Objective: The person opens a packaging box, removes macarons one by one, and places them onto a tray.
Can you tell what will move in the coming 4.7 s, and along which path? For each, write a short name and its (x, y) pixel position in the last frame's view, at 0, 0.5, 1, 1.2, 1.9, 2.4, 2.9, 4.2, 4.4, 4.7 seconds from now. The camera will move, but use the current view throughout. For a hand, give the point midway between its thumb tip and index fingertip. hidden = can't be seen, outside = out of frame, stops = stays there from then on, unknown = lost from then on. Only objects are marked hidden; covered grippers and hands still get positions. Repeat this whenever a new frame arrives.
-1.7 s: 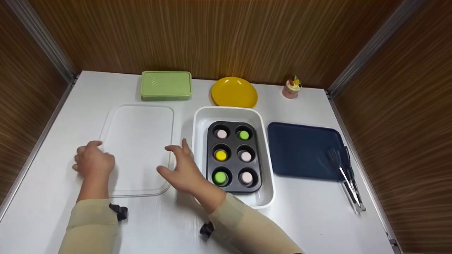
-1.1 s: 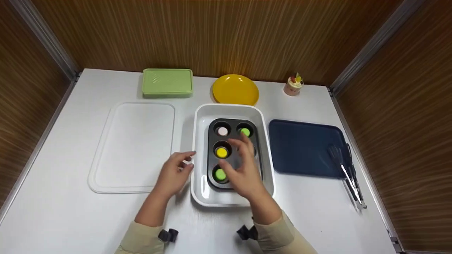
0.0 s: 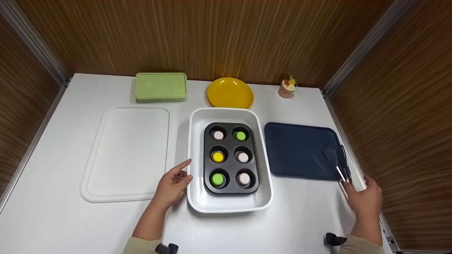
metal tongs: (343, 174) (343, 173) (344, 170) (345, 164) (307, 156) (269, 165) (251, 180) (245, 181) (246, 180) (252, 178)
green macaron: (218, 179) (218, 179) (218, 179) (218, 179) (218, 179) (218, 179) (218, 179) (217, 178) (218, 176) (222, 171)
right hand: (359, 177) (353, 184) (355, 181) (355, 176) (327, 172) (290, 176) (272, 184) (264, 184) (265, 184) (272, 181)

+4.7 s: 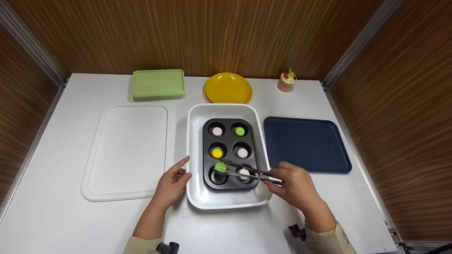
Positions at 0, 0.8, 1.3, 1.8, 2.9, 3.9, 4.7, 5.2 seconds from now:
metal tongs: (249, 174) (279, 149) (292, 140) (296, 138) (289, 138) (287, 135) (257, 144) (242, 154)
green macaron: (220, 167) (251, 132) (272, 121) (281, 119) (276, 124) stops
right hand: (271, 176) (298, 159) (309, 152) (310, 150) (301, 150) (300, 148) (276, 156) (262, 161)

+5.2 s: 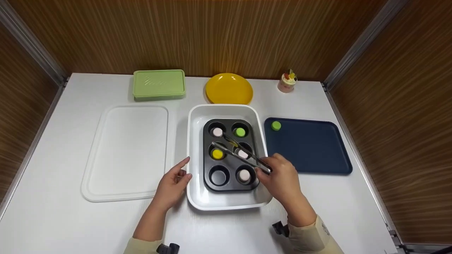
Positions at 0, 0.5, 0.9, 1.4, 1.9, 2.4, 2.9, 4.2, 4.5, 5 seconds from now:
metal tongs: (243, 155) (238, 159) (238, 158) (236, 158) (241, 155) (252, 148) (276, 139) (314, 137) stops
yellow macaron: (218, 154) (218, 154) (220, 151) (219, 151) (221, 145) (231, 135) (258, 122) (305, 125) (303, 127) (300, 128)
right hand: (263, 163) (258, 166) (257, 165) (256, 167) (259, 162) (270, 158) (292, 150) (327, 149) (325, 149) (323, 150)

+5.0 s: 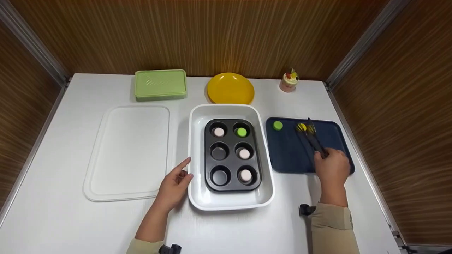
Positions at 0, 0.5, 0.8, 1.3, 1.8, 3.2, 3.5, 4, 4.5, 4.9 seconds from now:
metal tongs: (314, 139) (310, 136) (299, 132) (283, 123) (250, 126) (233, 132) (233, 130) (241, 125) (268, 119) (317, 112)
pale pink macaron: (219, 132) (219, 132) (219, 132) (219, 132) (219, 132) (218, 131) (217, 128) (222, 118) (246, 105) (299, 93)
right hand: (325, 150) (321, 148) (312, 144) (299, 136) (268, 134) (253, 141) (253, 140) (258, 134) (285, 129) (330, 125)

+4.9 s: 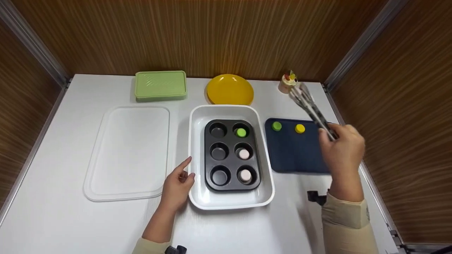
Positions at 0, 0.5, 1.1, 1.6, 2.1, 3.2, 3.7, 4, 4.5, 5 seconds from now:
metal tongs: (315, 113) (343, 123) (340, 134) (337, 137) (338, 136) (301, 149) (283, 169) (276, 176) (272, 183) (271, 183)
pale pink macaron: (298, 94) (333, 105) (328, 124) (326, 128) (322, 130) stops
right hand: (328, 125) (357, 134) (353, 143) (349, 147) (351, 147) (320, 162) (303, 178) (297, 186) (292, 190) (290, 190)

